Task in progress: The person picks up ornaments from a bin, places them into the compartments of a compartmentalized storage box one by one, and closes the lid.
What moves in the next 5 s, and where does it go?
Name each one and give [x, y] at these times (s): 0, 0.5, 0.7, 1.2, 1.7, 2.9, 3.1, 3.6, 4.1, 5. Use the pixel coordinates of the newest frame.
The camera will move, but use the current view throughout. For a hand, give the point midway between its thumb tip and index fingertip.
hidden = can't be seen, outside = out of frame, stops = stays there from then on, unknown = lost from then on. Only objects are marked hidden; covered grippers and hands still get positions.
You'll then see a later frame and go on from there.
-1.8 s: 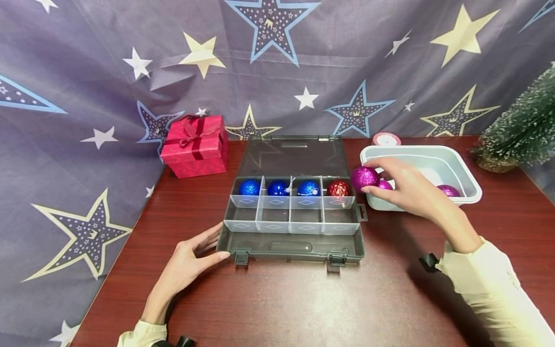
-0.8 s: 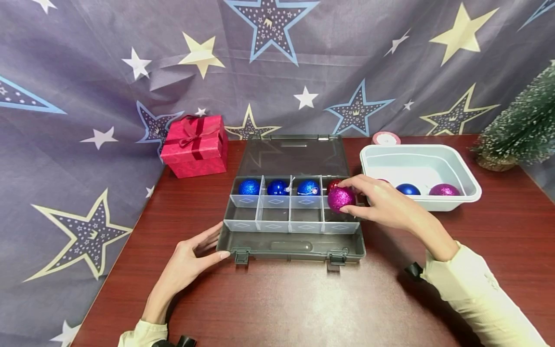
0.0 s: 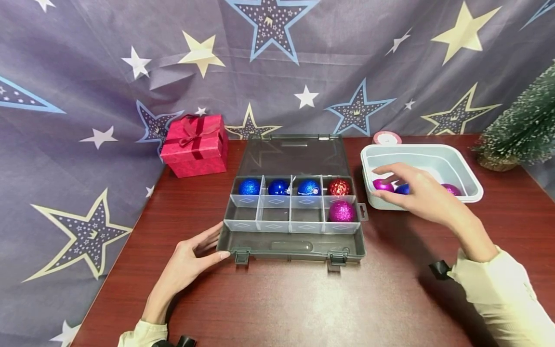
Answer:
smooth magenta ball ornament: [383, 186] [383, 186] [383, 186] [383, 186] [382, 183] [389, 167] [384, 167] [359, 175] [339, 182] [308, 212]
right hand: [367, 184] [384, 179] [383, 180] [378, 183] [375, 183] [386, 165] [381, 166] [356, 172] [335, 179] [310, 191]

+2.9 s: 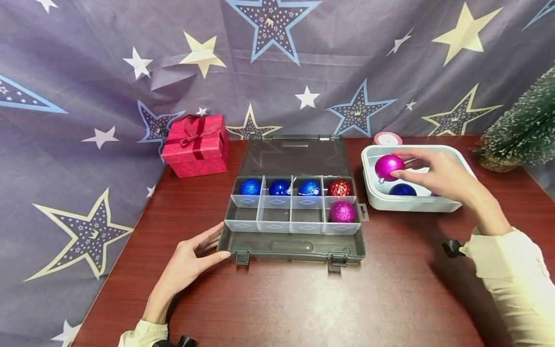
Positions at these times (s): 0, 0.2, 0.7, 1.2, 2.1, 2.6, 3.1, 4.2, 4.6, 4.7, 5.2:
smooth magenta ball ornament: [389, 168] [384, 168] [360, 175] [339, 182] [309, 213] stops
right hand: [386, 165] [381, 167] [356, 173] [335, 180] [310, 191] [320, 189] [352, 180] [401, 182] [399, 184] [398, 185] [392, 183]

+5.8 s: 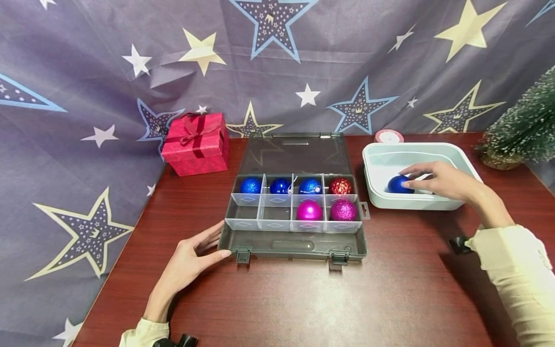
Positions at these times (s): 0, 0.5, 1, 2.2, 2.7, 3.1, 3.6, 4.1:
matte blue ball ornament: [400, 186] [399, 184] [398, 168] [344, 178] [315, 188] [301, 190] [288, 191] [280, 195]
right hand: [394, 181] [393, 180] [394, 165] [339, 175] [311, 184] [296, 187] [283, 188] [275, 191]

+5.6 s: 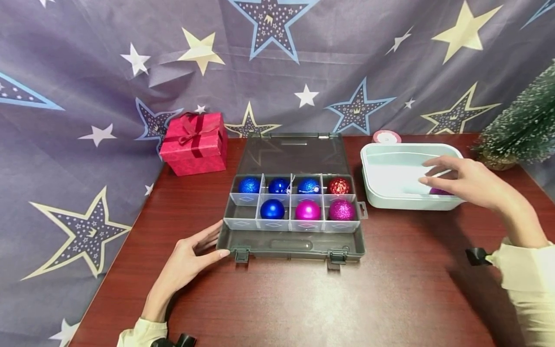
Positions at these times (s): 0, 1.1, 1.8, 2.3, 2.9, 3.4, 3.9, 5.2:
glittery magenta ball ornament: [441, 191] [432, 189] [412, 182] [399, 173] [382, 173] [359, 175] [334, 178] [277, 192]
right hand: [414, 173] [429, 181] [405, 178] [392, 171] [376, 172] [352, 174] [328, 175] [268, 190]

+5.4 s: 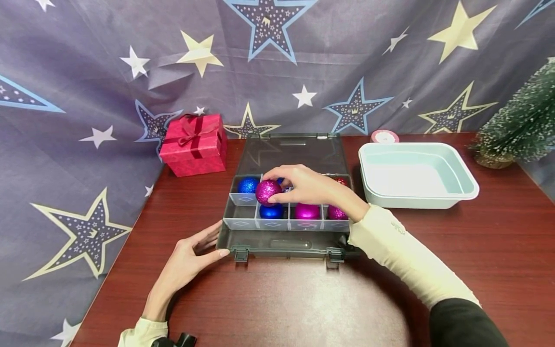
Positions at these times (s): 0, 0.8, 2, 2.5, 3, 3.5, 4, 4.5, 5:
glittery magenta ball ornament: [269, 193] [249, 197] [241, 209] stops
left hand: [221, 235] [221, 234] [220, 226] [216, 169] [221, 142] [227, 146] [229, 146] [229, 145] [226, 140]
right hand: [260, 191] [240, 195] [299, 155] [331, 126] [332, 125] [330, 128] [330, 130] [331, 128] [328, 124]

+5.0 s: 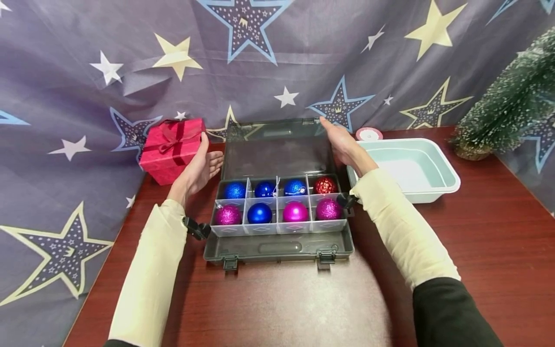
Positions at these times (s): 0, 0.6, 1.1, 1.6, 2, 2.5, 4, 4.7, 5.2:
translucent gray storage box lid: [278, 148] [277, 139] [274, 135] [273, 140] [271, 150] [273, 183] [278, 213] stops
left hand: [210, 144] [201, 143] [194, 145] [190, 154] [188, 162] [188, 195] [208, 232] stops
right hand: [313, 124] [323, 114] [337, 114] [344, 125] [346, 140] [349, 178] [342, 236] stops

